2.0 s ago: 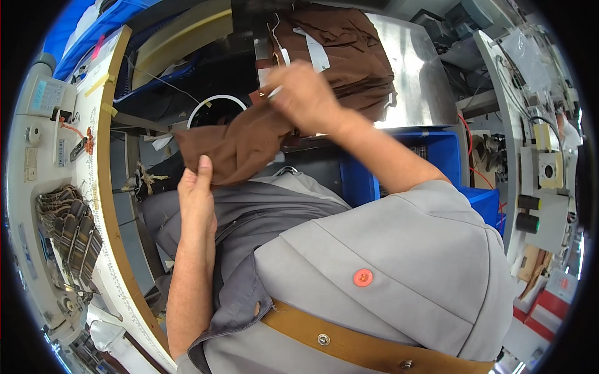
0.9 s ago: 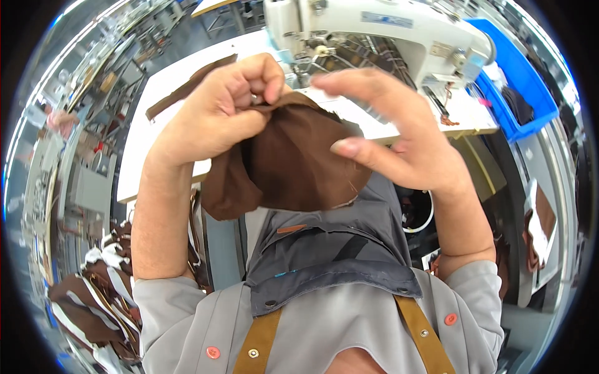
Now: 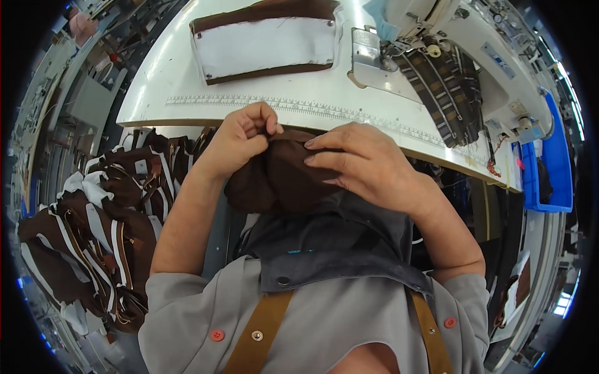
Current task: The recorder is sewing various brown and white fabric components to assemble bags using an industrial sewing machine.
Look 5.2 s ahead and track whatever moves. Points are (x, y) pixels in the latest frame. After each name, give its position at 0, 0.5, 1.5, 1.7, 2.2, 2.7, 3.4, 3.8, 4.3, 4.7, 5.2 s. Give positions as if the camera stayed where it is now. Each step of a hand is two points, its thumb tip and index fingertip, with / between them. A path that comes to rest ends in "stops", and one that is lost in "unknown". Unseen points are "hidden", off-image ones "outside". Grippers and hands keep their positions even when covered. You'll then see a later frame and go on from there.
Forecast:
brown zippered bag lining: (281, 176) (279, 168) (245, 89) (246, 96) (278, 103) (280, 90) (274, 91) (274, 92) (263, 94) (218, 85) (284, 101)
white and brown bag shell with handles: (265, 42) (265, 42) (260, 40) (261, 30) (254, 29) (256, 26) (241, 23) (243, 23) (239, 21) outside (248, 25)
left hand: (261, 144)/(268, 133) (261, 134)/(262, 120) (260, 80)/(256, 60) (324, 76)/(324, 68) (318, 56)/(317, 48) (317, 43)/(320, 37) (316, 46)/(340, 8) (315, 51)/(336, 22) (302, 61)/(313, 44) (231, 12)/(248, 1) (305, 44)/(315, 38)
right hand: (334, 185)/(317, 161) (325, 151)/(318, 139) (318, 58)/(324, 50) (333, 53)/(333, 49) (339, 51)/(335, 47) (329, 48)/(337, 53) (333, 53)/(341, 54) (329, 55)/(333, 54) (330, 52)/(334, 51) (270, 23)/(269, 16) (345, 65)/(343, 55)

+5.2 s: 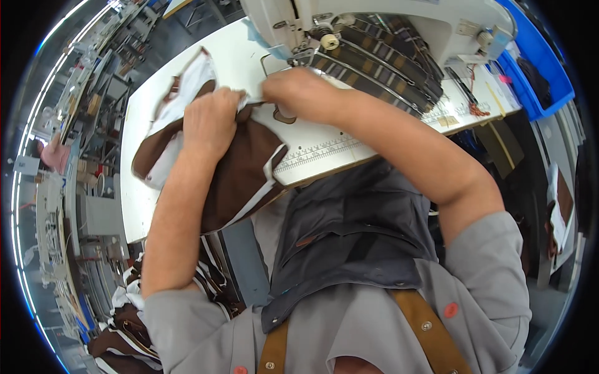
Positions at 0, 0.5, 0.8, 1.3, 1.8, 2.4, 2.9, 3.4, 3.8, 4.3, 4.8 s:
brown zippered bag lining: (239, 170) (221, 164) (172, 142) (245, 117) (227, 138) (205, 167) (212, 147) (214, 142) (216, 137) (210, 143) (209, 141)
white and brown bag shell with handles: (175, 117) (175, 127) (177, 89) (218, 77) (173, 94) (194, 105) (206, 89) (207, 85) (210, 82) (202, 87) (205, 82)
left hand: (227, 107)/(233, 95) (238, 103)/(235, 93) (239, 108)/(245, 91) (257, 111)/(237, 88) (228, 110)/(212, 89) (278, 132)/(286, 110) (294, 110)/(294, 96) (293, 115)/(293, 96) (292, 115)/(292, 96) (291, 117)/(283, 96) (284, 119)/(291, 99)
right hand: (272, 103)/(265, 95) (222, 189)/(219, 172) (213, 166)/(206, 149) (267, 132)/(268, 105) (237, 124)/(239, 121) (313, 111)/(303, 106) (331, 92)/(319, 84) (322, 100)/(312, 95) (324, 91)/(311, 86) (318, 103)/(308, 97) (323, 100)/(324, 99)

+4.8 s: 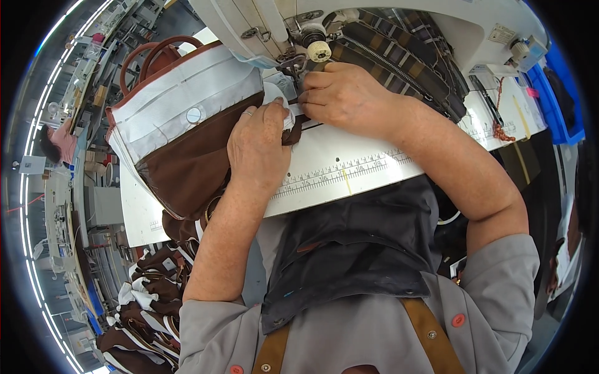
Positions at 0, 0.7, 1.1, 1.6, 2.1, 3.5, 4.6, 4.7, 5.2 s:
brown zippered bag lining: (192, 164) (194, 150) (195, 132) (195, 132) (197, 120) (172, 206) (107, 284) (100, 289) (160, 251)
white and brown bag shell with handles: (183, 99) (187, 88) (190, 72) (190, 70) (183, 63) (108, 216) (61, 159) (54, 167) (149, 149)
left hand: (275, 134)/(281, 112) (274, 121)/(288, 101) (274, 108)/(287, 86) (277, 104)/(289, 87) (273, 95)/(282, 80) (165, 227)/(140, 209) (82, 296)/(71, 263) (74, 291)/(63, 268) (148, 208)/(145, 208)
right hand: (319, 112)/(321, 111) (327, 108)/(317, 101) (326, 101)/(318, 91) (326, 99)/(319, 88) (319, 99)/(312, 78) (192, 190)/(183, 193) (56, 70)/(64, 63) (87, 64)/(99, 62) (255, 140)/(267, 143)

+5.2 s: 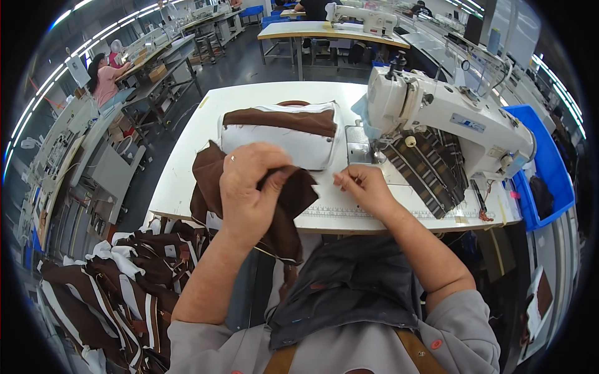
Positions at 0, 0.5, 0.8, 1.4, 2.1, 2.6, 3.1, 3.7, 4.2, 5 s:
brown zippered bag lining: (267, 206) (270, 204) (270, 208) (266, 214) (261, 218) (261, 216) (261, 217) (258, 216) (252, 216) (269, 232)
left hand: (288, 168)/(284, 167) (327, 232)/(334, 217) (315, 247)/(295, 238) (294, 252)/(288, 241) (266, 260)/(258, 251) (274, 260)/(270, 251) (260, 256)/(255, 252) (274, 237)/(272, 235) (326, 233)/(309, 213) (301, 214)/(302, 205)
right hand: (339, 176)/(341, 183) (343, 224)/(335, 210) (334, 228)/(325, 220) (323, 234)/(313, 229) (307, 248)/(299, 241) (312, 248)/(306, 239) (315, 243)/(310, 233) (310, 252)/(307, 240) (322, 237)/(333, 232) (323, 174)/(343, 147)

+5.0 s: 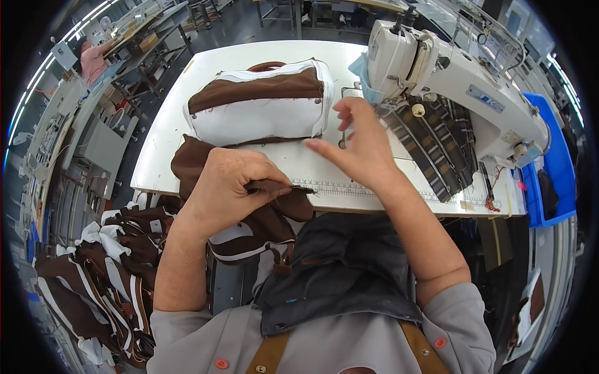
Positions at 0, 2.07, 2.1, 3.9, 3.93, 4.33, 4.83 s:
brown zippered bag lining: (245, 213) (278, 169) (277, 170) (214, 145) (216, 146) (256, 144) (272, 138)
white and brown bag shell with handles: (257, 105) (238, 91) (234, 90) (234, 93) (234, 92) (280, 85) (300, 81)
left hand: (283, 192)/(285, 182) (307, 109)/(329, 64) (308, 111)/(333, 70) (291, 122)/(293, 111) (295, 125)/(296, 114) (332, 134)/(342, 124) (341, 156)/(359, 136)
right hand: (314, 143)/(340, 112) (327, 123)/(331, 118) (327, 122)/(331, 118) (302, 179)/(297, 164) (321, 177)/(316, 160) (359, 133)/(358, 118) (378, 148)/(371, 138)

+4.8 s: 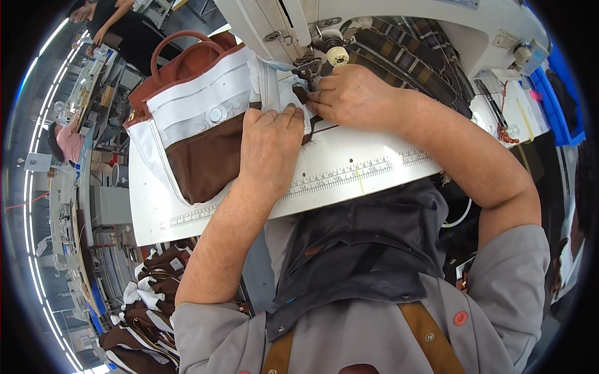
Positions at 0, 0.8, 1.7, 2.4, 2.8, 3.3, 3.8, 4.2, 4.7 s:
brown zippered bag lining: (208, 164) (212, 140) (216, 126) (187, 131) (119, 342) (163, 326) (167, 341) (165, 351) (162, 349)
white and brown bag shell with handles: (201, 93) (206, 81) (201, 72) (144, 175) (125, 286) (128, 338) (128, 344) hidden hidden
left hand: (292, 141)/(301, 111) (292, 115)/(302, 91) (292, 95)/(295, 86) (166, 142)/(164, 120) unknown
right hand: (332, 113)/(319, 104) (336, 91)/(334, 89) (342, 82)/(331, 76) (348, 61)/(332, 56) (346, 60)/(333, 56) (353, 60)/(339, 55) (352, 60)/(337, 54) (348, 62)/(333, 56) (344, 75)/(330, 71)

